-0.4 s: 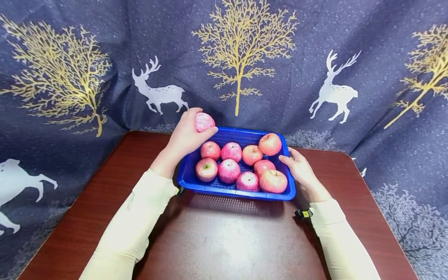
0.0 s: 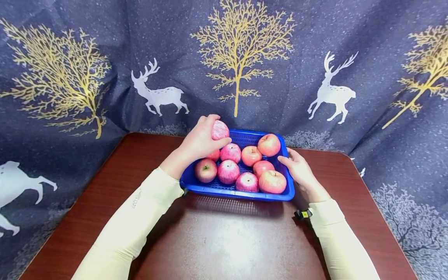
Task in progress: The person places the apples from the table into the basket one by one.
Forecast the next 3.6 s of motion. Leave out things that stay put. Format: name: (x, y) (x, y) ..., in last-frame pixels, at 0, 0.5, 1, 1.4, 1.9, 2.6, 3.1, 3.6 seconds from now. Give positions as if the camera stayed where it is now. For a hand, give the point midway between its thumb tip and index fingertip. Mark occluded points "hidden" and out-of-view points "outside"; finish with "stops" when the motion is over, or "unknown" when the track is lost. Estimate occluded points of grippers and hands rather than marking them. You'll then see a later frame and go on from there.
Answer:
pink striped apple: (219, 131) (237, 139) (249, 151) (251, 158) (252, 159) (252, 159) (250, 159) (248, 159)
left hand: (224, 129) (243, 138) (255, 153) (255, 163) (253, 166) (257, 162) (254, 160) (248, 152)

